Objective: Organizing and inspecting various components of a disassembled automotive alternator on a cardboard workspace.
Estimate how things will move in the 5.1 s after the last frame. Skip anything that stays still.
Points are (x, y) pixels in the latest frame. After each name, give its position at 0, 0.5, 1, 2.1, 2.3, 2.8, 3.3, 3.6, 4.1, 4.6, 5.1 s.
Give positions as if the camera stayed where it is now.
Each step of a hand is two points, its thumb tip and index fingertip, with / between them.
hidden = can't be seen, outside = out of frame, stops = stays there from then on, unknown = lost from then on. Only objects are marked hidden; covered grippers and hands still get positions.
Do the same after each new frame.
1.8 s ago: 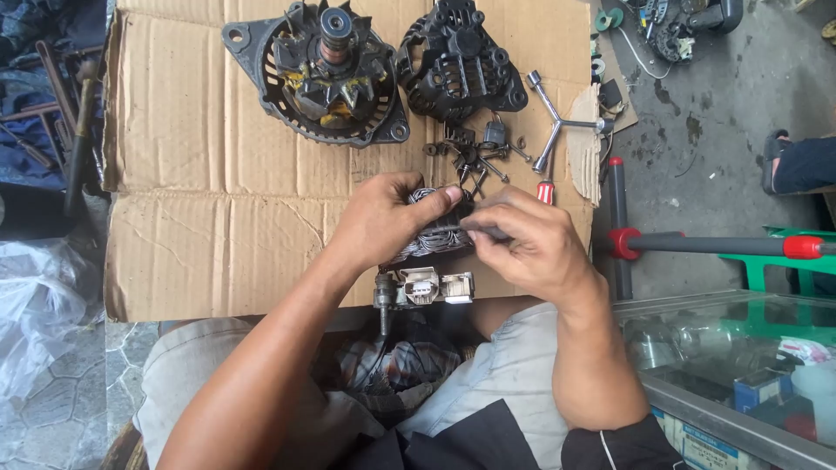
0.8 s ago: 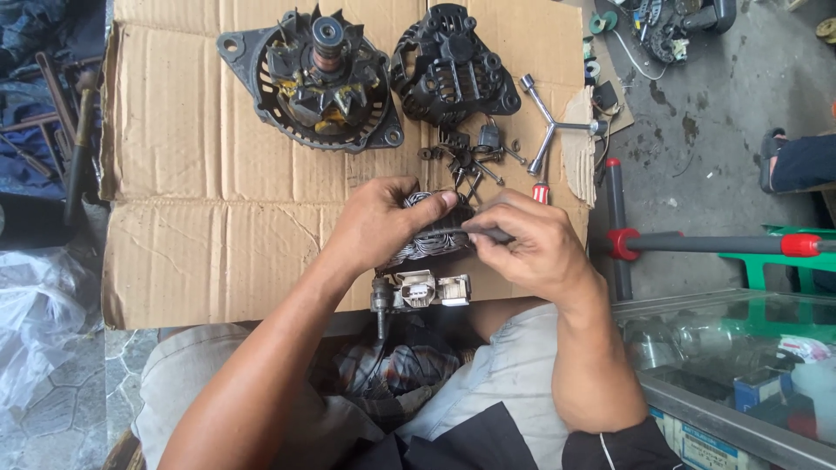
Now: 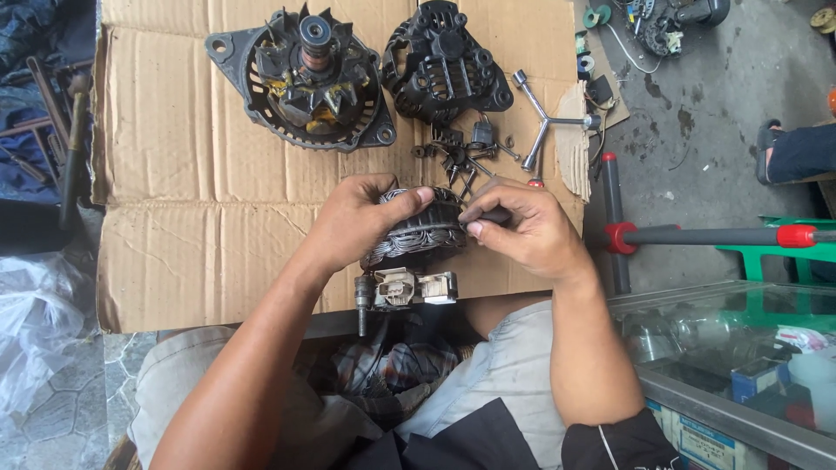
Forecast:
alternator stator with rectifier assembly: (413, 245) (412, 246) (412, 245) (416, 248) (416, 246) (417, 251) (413, 245) (415, 256) (367, 256) (359, 272) (381, 303)
dark sandpaper strip: (490, 217) (489, 218) (489, 220) (483, 230) (477, 232) (482, 233) (528, 175) (519, 206) (506, 187) (509, 231) (523, 301)
left hand: (424, 201)/(400, 224) (422, 199)/(399, 223) (422, 199)/(398, 222) (435, 200)/(408, 225) (437, 201)/(408, 225) (439, 203)/(413, 227) (422, 205)/(397, 225) (430, 223)/(399, 236) (320, 188)/(331, 184) (286, 185)/(334, 161) (275, 220)/(378, 193)
right hand: (467, 224)/(465, 220) (462, 227)/(461, 219) (465, 225)/(466, 218) (462, 225)/(464, 228) (459, 226)/(459, 229) (461, 228)/(462, 230) (515, 172)/(522, 165) (512, 164)/(519, 160) (491, 183)/(495, 179) (490, 226)/(493, 220) (527, 270)/(523, 261)

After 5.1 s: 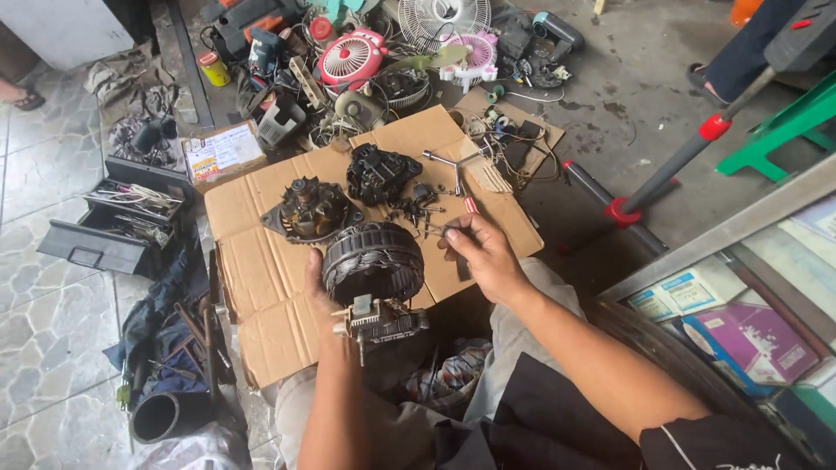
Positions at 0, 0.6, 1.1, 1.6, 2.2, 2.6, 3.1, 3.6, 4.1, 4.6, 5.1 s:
alternator stator with rectifier assembly: (375, 277) (413, 272) (391, 253) (388, 262) (387, 259) (390, 261) (389, 259) (395, 263) (397, 253) stops
dark sandpaper strip: (458, 251) (445, 222) (468, 211) (473, 213) (475, 212) (474, 213) (474, 213) (471, 217) (469, 218) (480, 179) (470, 199)
left hand: (307, 244)/(354, 226) (367, 252)/(374, 266) (361, 239)/(361, 259) (348, 243)/(373, 264) (346, 245)/(373, 265) (345, 241)/(371, 262) (339, 234)/(370, 257) (353, 238)/(374, 261) (344, 228)/(369, 248) (342, 224)/(385, 231) (340, 226)/(383, 233)
right hand: (448, 232)/(446, 230) (437, 200)/(434, 198) (456, 180)/(454, 178) (455, 182)/(456, 182) (454, 183)/(455, 183) (453, 183)/(454, 184) (453, 182)/(455, 183) (450, 186)/(452, 186) (452, 183)/(455, 183) (482, 154)/(484, 151) (457, 184)/(459, 180)

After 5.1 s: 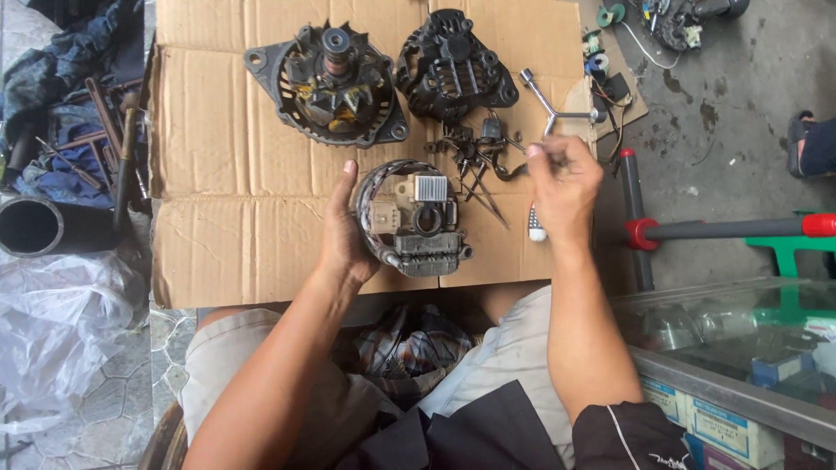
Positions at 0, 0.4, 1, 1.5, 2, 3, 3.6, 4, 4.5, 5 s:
alternator stator with rectifier assembly: (410, 219) (407, 227) (378, 230) (414, 237) (411, 234) (400, 236) stops
dark sandpaper strip: (522, 167) (545, 164) stops
metal tweezers: (487, 204) (479, 191) (492, 166) (464, 186) (493, 160) (505, 178) (492, 200) (491, 195) (488, 202) (482, 211)
left hand: (350, 151)/(400, 173) (360, 156)/(396, 179) (328, 152)/(349, 181) (389, 166)/(408, 197) (387, 170)/(388, 191) (374, 209)/(383, 184) (395, 221)/(400, 190) (395, 217)/(399, 189) (398, 229)/(401, 191) (397, 226)/(400, 190)
right hand: (527, 149)/(533, 145) (480, 211)/(485, 187) (492, 185)/(490, 164) (466, 199)/(462, 184) (501, 178)/(504, 158) (509, 181)/(502, 174) (484, 199)/(480, 196) (486, 198)/(482, 192) (475, 203)/(473, 201) (466, 212)/(464, 209)

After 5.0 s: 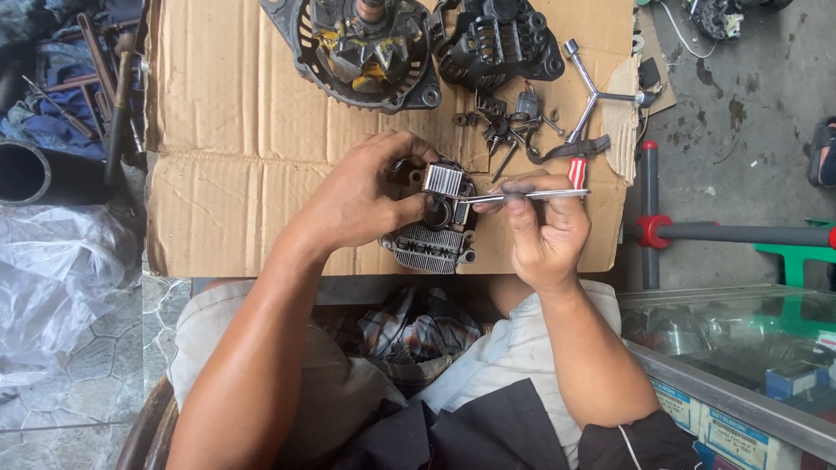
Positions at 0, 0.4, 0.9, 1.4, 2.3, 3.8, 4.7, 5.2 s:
metal tweezers: (525, 196) (510, 206) (539, 194) (491, 198) (468, 203) (494, 195) (573, 159) (584, 156)
small dark brush holder cap: hidden hidden hidden hidden hidden hidden (437, 145) (351, 49)
left hand: (426, 205)/(432, 164) (422, 201)/(430, 163) (419, 200)/(428, 161) (420, 203)/(428, 164) (417, 203)/(426, 165) (432, 216)/(436, 161) (440, 165)/(430, 157) (360, 52)/(342, 52)
right hand: (508, 196)/(504, 191) (494, 205)/(491, 200) (530, 199)/(528, 187) (477, 201)/(479, 187) (459, 206)/(457, 192) (483, 203)/(481, 185) (568, 166)/(562, 147) (583, 158)/(579, 145)

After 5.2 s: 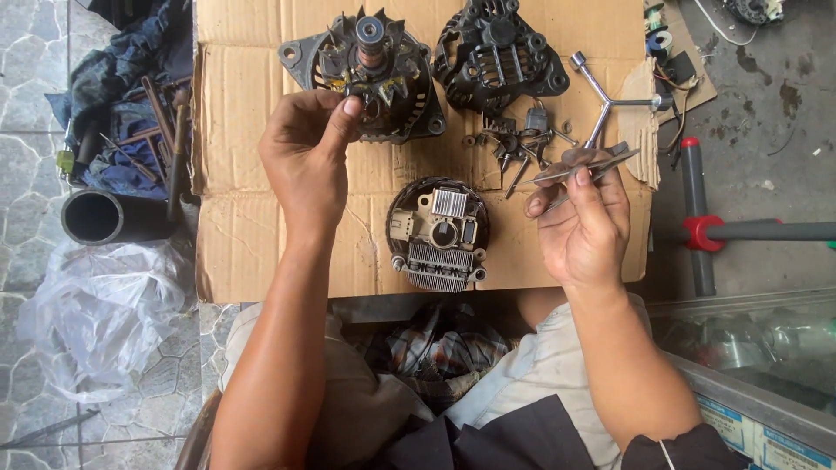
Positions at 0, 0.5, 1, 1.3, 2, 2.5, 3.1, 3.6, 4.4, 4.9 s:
metal tweezers: (583, 168) (582, 169) (577, 171) (572, 171) (567, 173) (568, 173) (567, 174) (541, 178) (508, 214) (505, 219)
small dark brush holder cap: (350, 94) (357, 97) (344, 76) (339, 46) (353, 21) (341, 20) (317, 44) hidden hidden hidden
left hand: (357, 96)/(342, 97) (363, 100)/(348, 100) (343, 85)/(331, 79) (337, 56)/(327, 56) (354, 29)/(342, 39) (338, 30)/(339, 46) (315, 57)/(309, 56) (423, 203)/(438, 187) (421, 218)/(423, 155) (431, 237)/(431, 171)
right hand: (581, 171)/(577, 157) (580, 171)/(574, 158) (570, 174)/(564, 164) (561, 176)/(555, 167) (558, 179)/(553, 170) (559, 179)/(556, 173) (564, 178)/(557, 169) (542, 196)/(525, 174) (495, 221)/(497, 206) (489, 227)/(496, 210)

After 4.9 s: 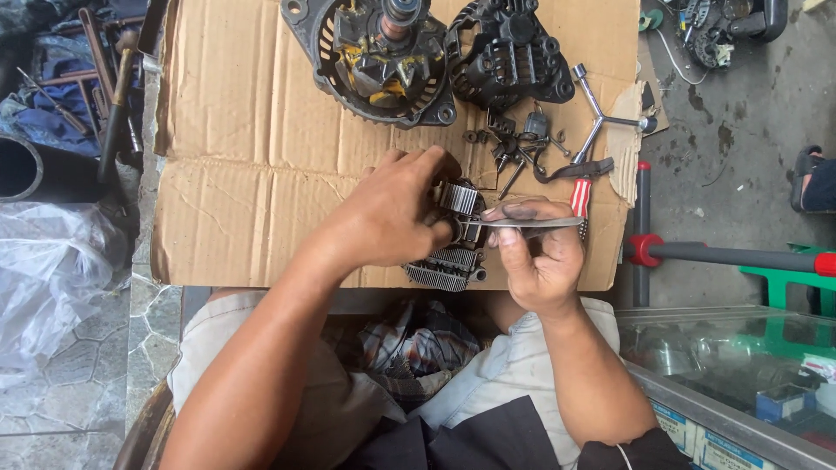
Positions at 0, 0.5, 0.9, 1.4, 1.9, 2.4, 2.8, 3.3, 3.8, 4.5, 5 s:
metal tweezers: (522, 223) (500, 231) (480, 225) (479, 225) (475, 228) (478, 223) (476, 222) (473, 220) (475, 219) (479, 219) (482, 222)
left hand: (441, 234)/(442, 164) (439, 181)/(442, 178) (438, 174)/(442, 172) (441, 185)/(454, 179) (445, 181)/(457, 175) (449, 181)/(458, 176) (450, 181)/(457, 180) (448, 182)/(456, 180) (450, 182)/(457, 175) (448, 185)/(457, 174) (446, 189)/(455, 175)
right hand: (506, 230)/(514, 213) (469, 238)/(487, 227) (458, 229)/(472, 218) (455, 227)/(467, 219) (450, 228)/(463, 223) (451, 224)/(465, 216) (448, 223)/(462, 214) (445, 223)/(459, 213) (448, 223)/(461, 212) (456, 220)/(469, 212) (454, 223)/(468, 216)

